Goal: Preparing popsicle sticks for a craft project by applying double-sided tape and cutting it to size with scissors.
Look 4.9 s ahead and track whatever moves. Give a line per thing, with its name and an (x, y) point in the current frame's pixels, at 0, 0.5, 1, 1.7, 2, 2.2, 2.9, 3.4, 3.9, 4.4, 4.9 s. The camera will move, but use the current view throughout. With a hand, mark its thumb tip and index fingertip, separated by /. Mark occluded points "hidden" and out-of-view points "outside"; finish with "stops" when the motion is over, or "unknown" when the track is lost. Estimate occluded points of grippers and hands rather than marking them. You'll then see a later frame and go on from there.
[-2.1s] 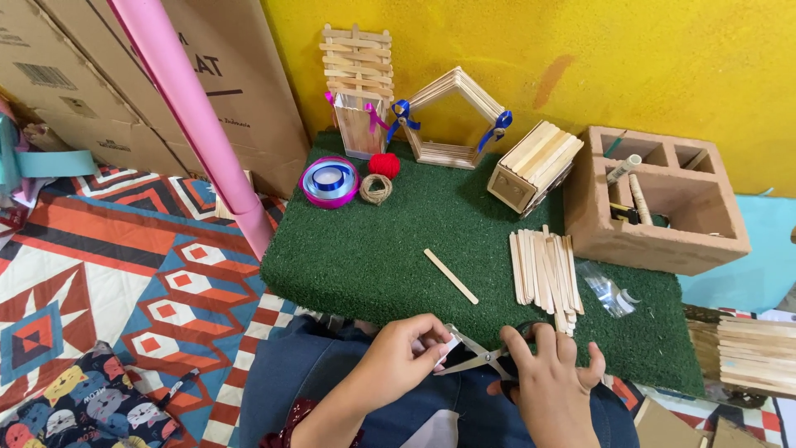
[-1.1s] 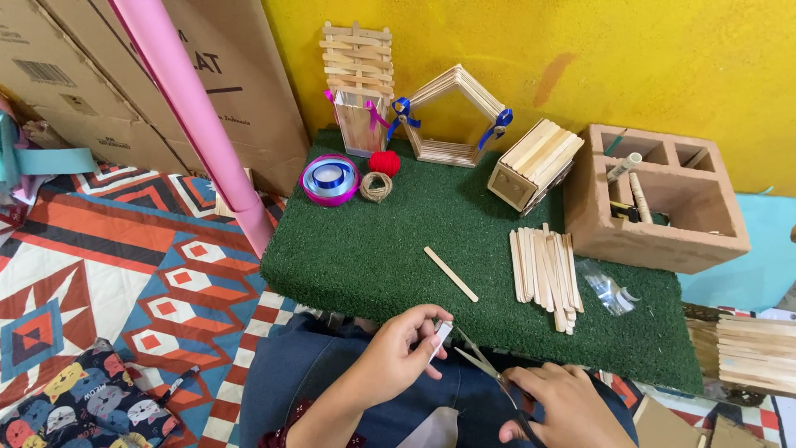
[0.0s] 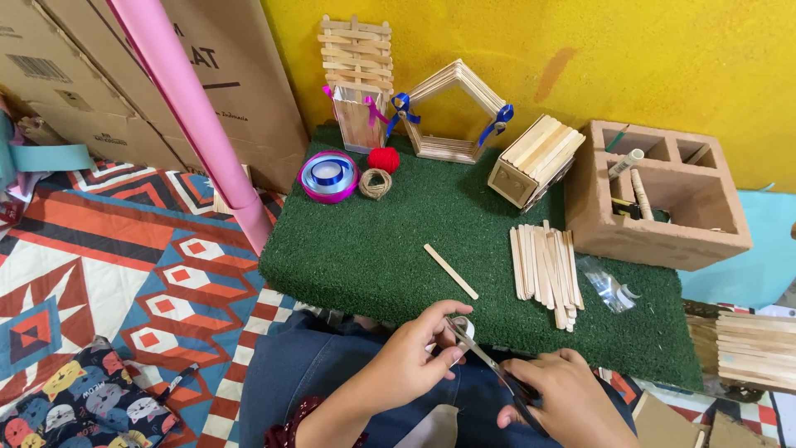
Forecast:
black-handled scissors: (500, 371) (500, 375) (511, 349) (504, 349) (512, 337) (519, 317) (491, 282) stops
white double-sided tape roll: (459, 336) (459, 339) (419, 284) (434, 289) (443, 297) (414, 278) (425, 294) (418, 292) (419, 290) (400, 290) (405, 310)
wooden popsicle stick: (450, 271) (450, 271) (450, 271) (450, 271) (450, 271) (450, 271) (450, 271) (450, 271) (450, 271) (447, 271) (439, 290)
left hand: (456, 356)/(470, 311) (457, 357)/(470, 313) (437, 317)/(447, 296) (458, 333)/(469, 320) (459, 339)/(468, 333) (440, 317)/(441, 311) (434, 318)/(446, 306) (432, 320)/(441, 294) (435, 326)/(439, 302) (414, 312)/(399, 261) (439, 323)/(429, 283)
right hand: (490, 426)/(504, 379) (491, 426)/(508, 388) (528, 380)/(529, 335) (532, 374)/(528, 335) (531, 369)/(533, 322) (519, 350)/(551, 310) (478, 309)/(474, 303) (459, 313)/(461, 305) (449, 313)/(449, 304) (467, 291)/(470, 263) (470, 312)/(487, 280)

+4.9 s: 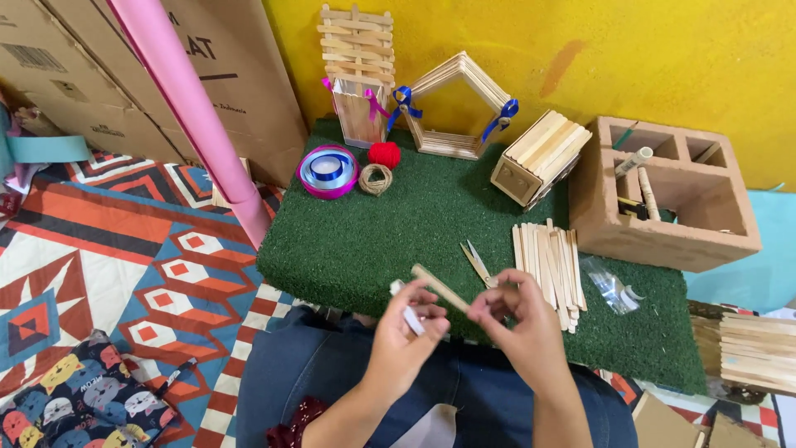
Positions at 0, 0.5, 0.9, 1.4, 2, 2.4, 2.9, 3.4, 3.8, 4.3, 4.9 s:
black-handled scissors: (483, 273) (483, 273) (483, 273) (483, 273) (483, 273) (483, 273) (483, 273) (483, 273) (483, 273) (492, 287) (495, 345)
white double-sided tape roll: (408, 310) (418, 305) (420, 312) (418, 318) (420, 309) (413, 306) (422, 304) (427, 308) (436, 313) (432, 312) (430, 318)
wooden popsicle stick: (443, 290) (430, 317) (435, 334) (441, 355) (428, 318) (420, 305) (453, 265) stops
left hand: (443, 324)/(433, 283) (448, 325)/(456, 308) (457, 336)/(465, 321) (467, 349)/(473, 335) (443, 326)/(454, 315) (440, 314)/(443, 291) (430, 329)/(422, 277) (446, 341)/(443, 289) (439, 323)/(444, 309) (432, 316)/(439, 296) (429, 316)/(437, 304)
right hand: (474, 313)/(492, 281) (490, 331)/(485, 328) (482, 334)/(483, 333) (476, 338)/(481, 338) (486, 327)/(479, 309) (469, 318)/(466, 307) (483, 288)/(483, 281) (452, 328)/(451, 310) (492, 312)/(493, 293) (502, 321)/(511, 298) (477, 395)/(493, 342)

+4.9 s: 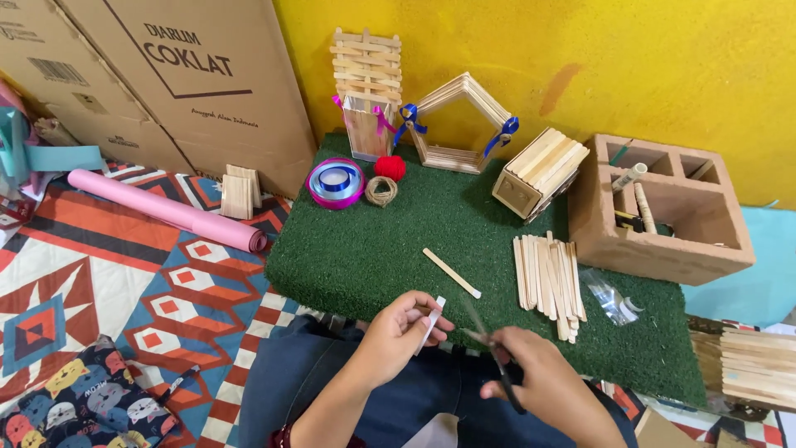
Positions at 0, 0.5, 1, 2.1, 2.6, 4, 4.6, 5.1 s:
black-handled scissors: (493, 347) (474, 357) (473, 360) (501, 285) stops
white double-sided tape roll: (430, 324) (435, 356) (433, 359) (440, 336) (437, 327) (431, 343) stops
wooden popsicle stick: (451, 273) (451, 273) (451, 273) (451, 273) (447, 268) (453, 335) stops
left hand: (430, 322)/(437, 310) (439, 352)/(452, 337) (442, 358)/(450, 342) (431, 323)/(445, 307) (431, 327)/(409, 273) (447, 355)/(452, 340) stops
right hand: (476, 401)/(492, 349) (469, 409)/(482, 364) (474, 414)/(492, 377) (452, 318)/(454, 305) (461, 296)/(462, 288) (465, 334)/(465, 330) (464, 341)/(462, 333) (465, 341)/(464, 334)

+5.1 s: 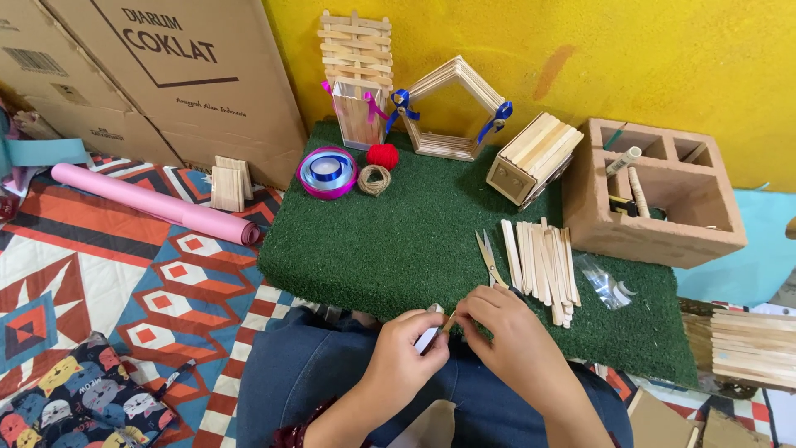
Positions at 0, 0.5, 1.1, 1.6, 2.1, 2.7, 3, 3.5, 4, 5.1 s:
white double-sided tape roll: (428, 331) (428, 328) (432, 333) (410, 304) (419, 298) (428, 308) (442, 300) (444, 305) (459, 311) (456, 320)
wooden popsicle stick: (449, 324) (448, 326) (449, 328) (458, 286) (448, 272) stops
wooden popsicle stick: hidden hidden hidden hidden hidden (517, 287) (438, 313) (441, 329) (426, 327) (433, 336)
left hand: (443, 345)/(448, 328) (444, 347)/(452, 330) (446, 348)/(454, 333) (420, 316)/(426, 284) (424, 320)/(430, 289) (434, 322)/(441, 299) (444, 322)/(460, 306) (439, 325)/(462, 301) (451, 336)/(455, 313) (453, 351)/(462, 325)
right hand: (460, 329)/(459, 322) (461, 326)/(465, 322) (459, 326)/(458, 322) (486, 255)/(483, 254) (521, 242)/(524, 243) (517, 268)/(517, 265) (447, 337)/(449, 331) (454, 338)/(456, 308) (471, 346)/(476, 311) (468, 341)/(472, 330)

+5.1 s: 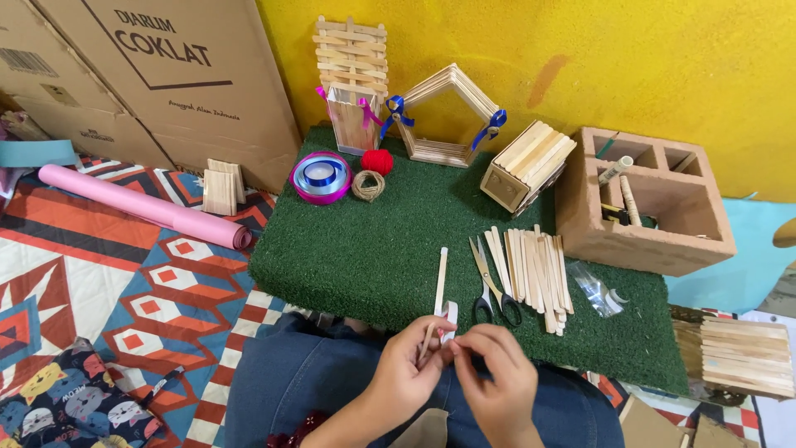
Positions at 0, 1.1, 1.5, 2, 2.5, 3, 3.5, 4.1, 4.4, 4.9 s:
black-handled scissors: (488, 280) (478, 353) (472, 357) (472, 357) (472, 359) (501, 311) (470, 291) stops
white double-sided tape roll: (448, 326) (414, 344) (418, 354) (422, 360) (422, 363) (414, 355) (422, 358) (435, 368) (434, 378) (374, 255)
wooden popsicle stick: (425, 342) (399, 322) (406, 333) (407, 336) (406, 339) (393, 348) (400, 351) (416, 351) (424, 351) (514, 309)
left hand: (445, 358)/(454, 331) (420, 331)/(432, 311) (427, 346)/(439, 324) (429, 355)/(442, 334) (432, 358)/(441, 339) (420, 349)/(434, 319) (425, 346)/(437, 315) (443, 361)/(446, 305) (449, 368)/(452, 322) (383, 284)/(390, 267)
right hand: (459, 347)/(463, 337) (472, 413)/(485, 363) (469, 409)/(481, 368) (476, 413)/(485, 373) (478, 410)/(492, 373) (495, 352)/(514, 322) (489, 324)/(485, 302) (454, 329)/(457, 328) (444, 342)/(448, 316) (566, 305)/(603, 293)

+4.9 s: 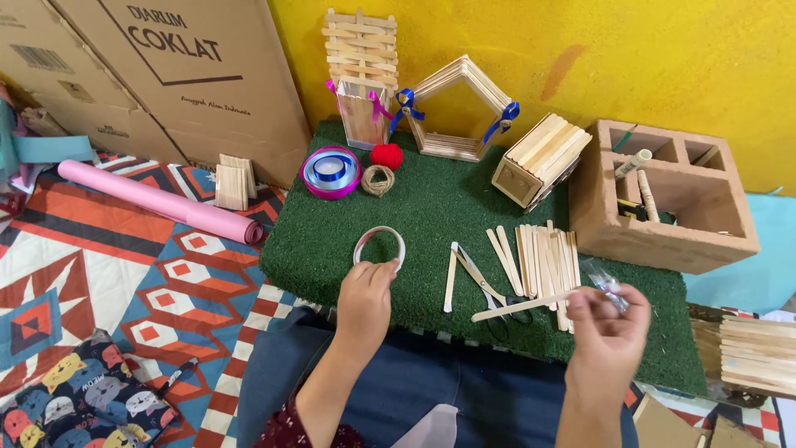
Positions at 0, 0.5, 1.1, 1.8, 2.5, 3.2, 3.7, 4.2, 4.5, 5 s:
black-handled scissors: (485, 286) (485, 286) (485, 286) (485, 286) (485, 286) (485, 286) (485, 286) (479, 289) (506, 303) (466, 341)
white double-sided tape roll: (379, 250) (380, 254) (380, 254) (380, 254) (380, 254) (405, 269) (421, 302) (414, 305) (412, 303) (423, 331)
wooden popsicle stick: (522, 306) (453, 325) (457, 328) (443, 309) (433, 295) (420, 279) stops
left hand: (389, 280)/(396, 262) (458, 335)/(466, 310) (455, 343)/(464, 329) (449, 335)/(454, 332) (413, 292)/(415, 274) (413, 292)/(411, 293) (424, 319)/(424, 283) (411, 308)/(413, 293) (411, 308)/(411, 274) (427, 331)/(439, 309)
right hand: (575, 301)/(613, 289) (473, 318)/(490, 297) (472, 330)/(471, 323) (462, 326)/(477, 321) (432, 326)/(435, 306) (435, 278)/(432, 271) (444, 306)/(449, 293) (502, 328)/(501, 299) (522, 340)/(518, 298) (458, 389)/(477, 346)

